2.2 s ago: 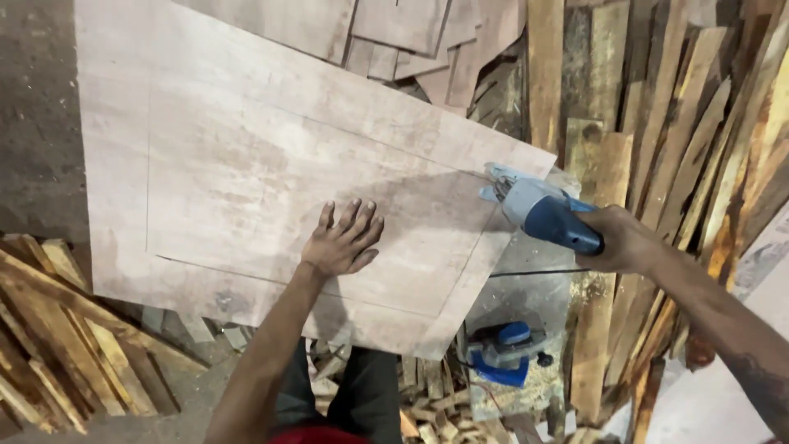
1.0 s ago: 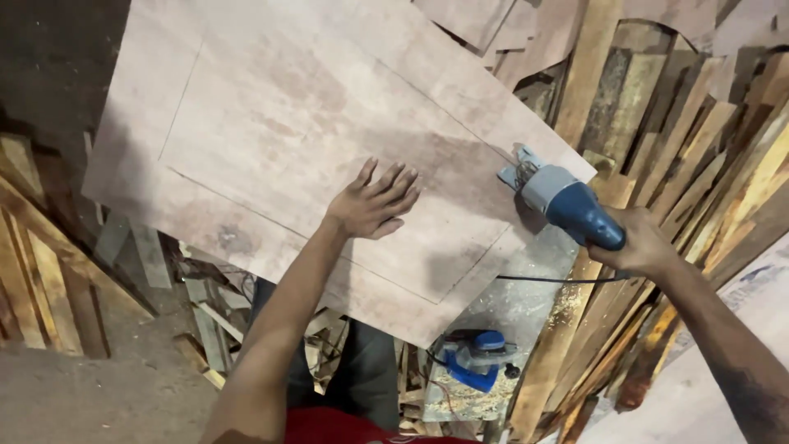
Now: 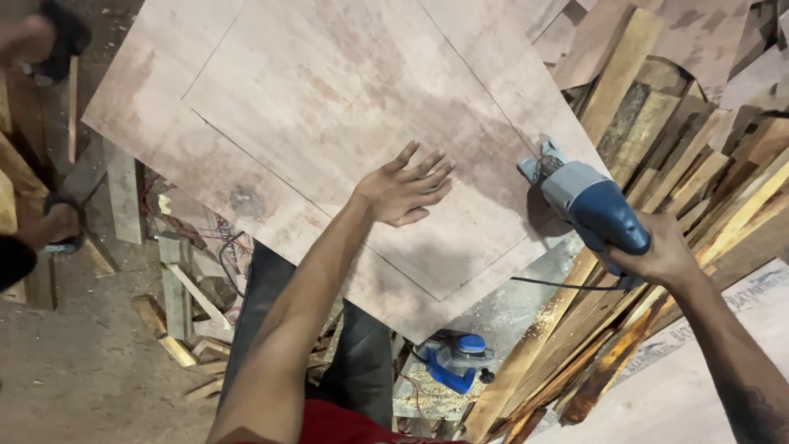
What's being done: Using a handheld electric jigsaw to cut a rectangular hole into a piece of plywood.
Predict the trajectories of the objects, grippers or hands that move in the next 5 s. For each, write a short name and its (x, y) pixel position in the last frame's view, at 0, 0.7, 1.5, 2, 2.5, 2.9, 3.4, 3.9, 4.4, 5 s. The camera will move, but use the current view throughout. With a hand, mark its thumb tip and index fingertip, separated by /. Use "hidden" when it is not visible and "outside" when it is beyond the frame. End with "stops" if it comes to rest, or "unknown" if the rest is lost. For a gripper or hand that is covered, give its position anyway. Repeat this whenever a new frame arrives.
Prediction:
blue electric jigsaw: (589, 210) (579, 192) (565, 169) (554, 153) (547, 138) (540, 132) (533, 115) (517, 96) (512, 78) (495, 50)
plywood sheet with marked rectangle: (357, 123) (348, 122) (340, 116) (339, 116) (337, 112) (341, 115) (344, 116) (347, 115) (355, 108) (356, 104)
left hand: (426, 211)/(447, 181) (424, 213)/(447, 181) (421, 209)/(445, 179) (423, 212)/(446, 181) (423, 210)/(443, 178) (425, 210)/(443, 177) (418, 210)/(438, 173) (411, 211)/(432, 173) stops
right hand: (614, 253)/(610, 228) (601, 235)/(601, 215) (586, 214)/(586, 195) (574, 199)/(577, 177) (565, 181)/(567, 162) (555, 171)/(556, 154) (550, 159)/(549, 143) (534, 139)/(533, 119) (525, 123)/(524, 109) (509, 98)/(509, 85)

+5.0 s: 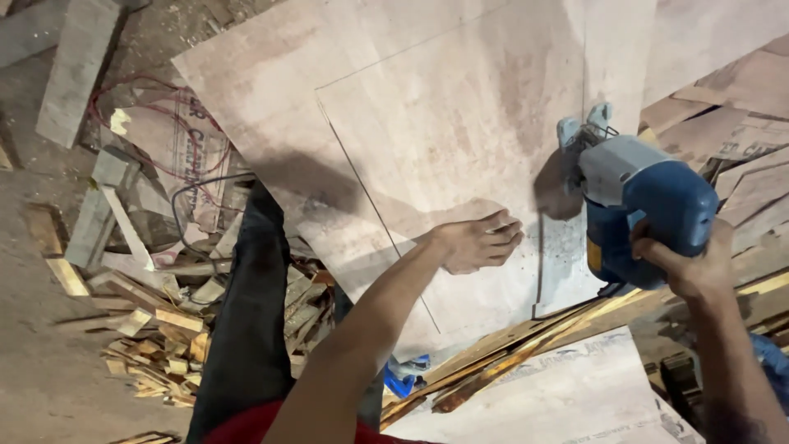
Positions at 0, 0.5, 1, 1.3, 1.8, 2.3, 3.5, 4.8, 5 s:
blue electric jigsaw: (644, 201) (645, 181) (651, 159) (654, 150) (658, 125) (668, 99) (665, 49) (713, 274) (554, 347)
plywood sheet with marked rectangle: (456, 148) (461, 147) (469, 155) (470, 157) (469, 161) (464, 164) (459, 167) (459, 196) (472, 209)
left hand: (477, 266)/(509, 243) (481, 262)/(506, 242) (479, 261)/(507, 242) (481, 258)/(507, 242) (480, 258)/(503, 241) (486, 254)/(505, 238) (485, 259)/(496, 244) (416, 205)/(443, 165) (403, 204)/(425, 166)
right hand: (639, 244)/(643, 234) (645, 223)/(646, 214) (648, 206)/(651, 194) (652, 197)/(655, 179) (655, 173)/(657, 154) (663, 152)/(666, 135) (670, 105)/(673, 77) (692, 339)/(732, 286) (536, 277)/(553, 257)

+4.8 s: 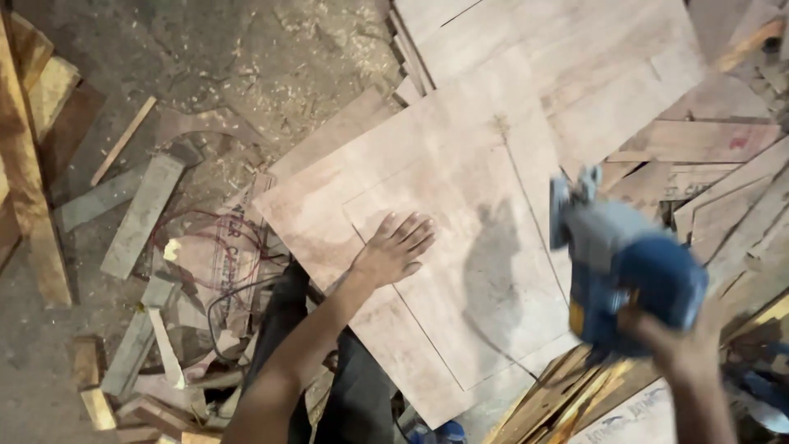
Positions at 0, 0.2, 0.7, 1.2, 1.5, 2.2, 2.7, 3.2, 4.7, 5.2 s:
blue electric jigsaw: (623, 265) (554, 360) (386, 336) (372, 299) (370, 291) outside (349, 345) (363, 291) (349, 307) (304, 312)
plywood sheet with marked rectangle: (450, 253) (462, 262) (477, 249) (470, 226) (467, 216) (462, 244) (466, 243) (469, 219) (459, 226) (416, 198)
left hand: (420, 266)/(433, 232) (410, 267)/(421, 237) (322, 162)/(314, 170) (321, 170)/(318, 167) (327, 171)/(316, 170) (328, 170)/(316, 172) (326, 167)/(309, 154) (313, 182)/(302, 179) (312, 232)/(300, 229) (253, 217)/(247, 203)
right hand: (625, 312)/(638, 272) (523, 305)/(532, 287) (367, 394)/(392, 351) (365, 351)/(383, 317) (366, 345)/(385, 313) outside (340, 395)/(364, 365) (358, 349)/(381, 312) (347, 362)/(367, 323) (303, 364)/(321, 326)

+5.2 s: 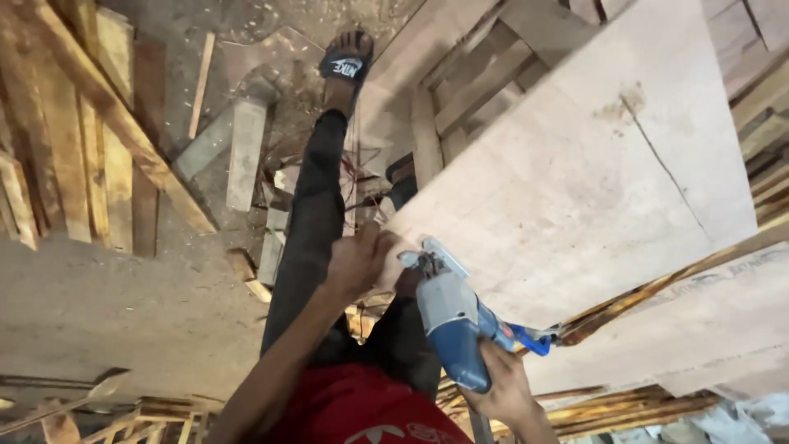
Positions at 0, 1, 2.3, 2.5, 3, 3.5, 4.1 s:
blue electric jigsaw: (454, 321) (435, 260) (397, 272) (401, 269) (400, 256) (412, 248) (428, 232)
plywood sheet with marked rectangle: (579, 210) (573, 184) (586, 201) (586, 198) (592, 179) (587, 171) (570, 163)
left hand: (392, 238)/(380, 217) (391, 171)/(377, 171) (387, 178)/(382, 176) (388, 178)/(380, 171) (394, 172)/(385, 165) (395, 171)/(381, 175) (397, 173)/(384, 174)
right hand: (463, 373)/(474, 340) (438, 318)/(446, 293) (379, 295)/(391, 291) (380, 294)/(393, 287) (387, 282)/(400, 271) (404, 277)/(420, 268) (423, 271)/(441, 257)

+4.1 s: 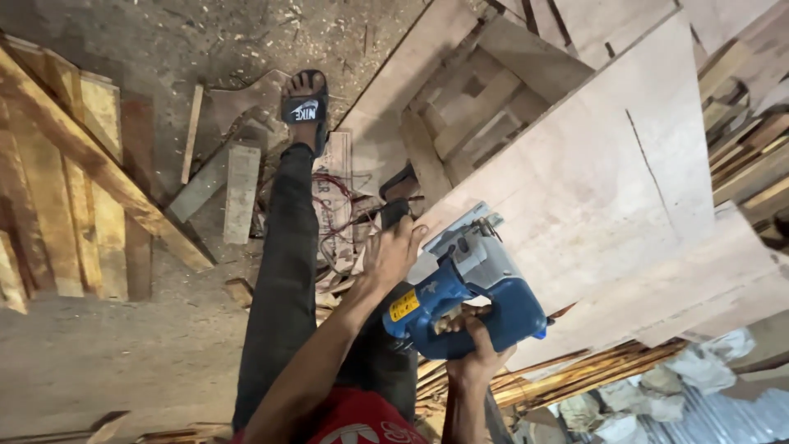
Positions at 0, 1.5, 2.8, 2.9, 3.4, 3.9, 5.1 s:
blue electric jigsaw: (469, 286) (521, 254) (578, 217) (586, 214) (619, 193) (633, 189) (505, 381)
plywood sheet with marked rectangle: (573, 210) (590, 198) (594, 183) (596, 181) (597, 183) (598, 189) (593, 243)
left hand: (424, 229)/(410, 229) (424, 230)/(408, 231) (424, 232)/(410, 234) (424, 232)/(409, 235) (426, 233)/(410, 236) (426, 234)/(413, 234) (527, 303)/(543, 290)
right hand: (470, 321)/(483, 306) (529, 284)/(542, 268) (601, 245)/(609, 232) (609, 241)/(616, 228) (647, 217)/(656, 203) (657, 212)/(665, 191) (491, 396)/(497, 390)

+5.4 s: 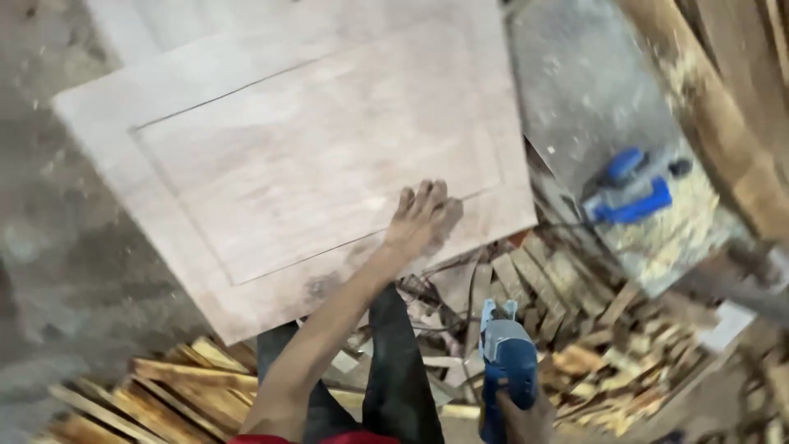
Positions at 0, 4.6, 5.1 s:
left hand: (436, 231)/(450, 196) (175, 105)/(171, 113) (187, 91)/(173, 116)

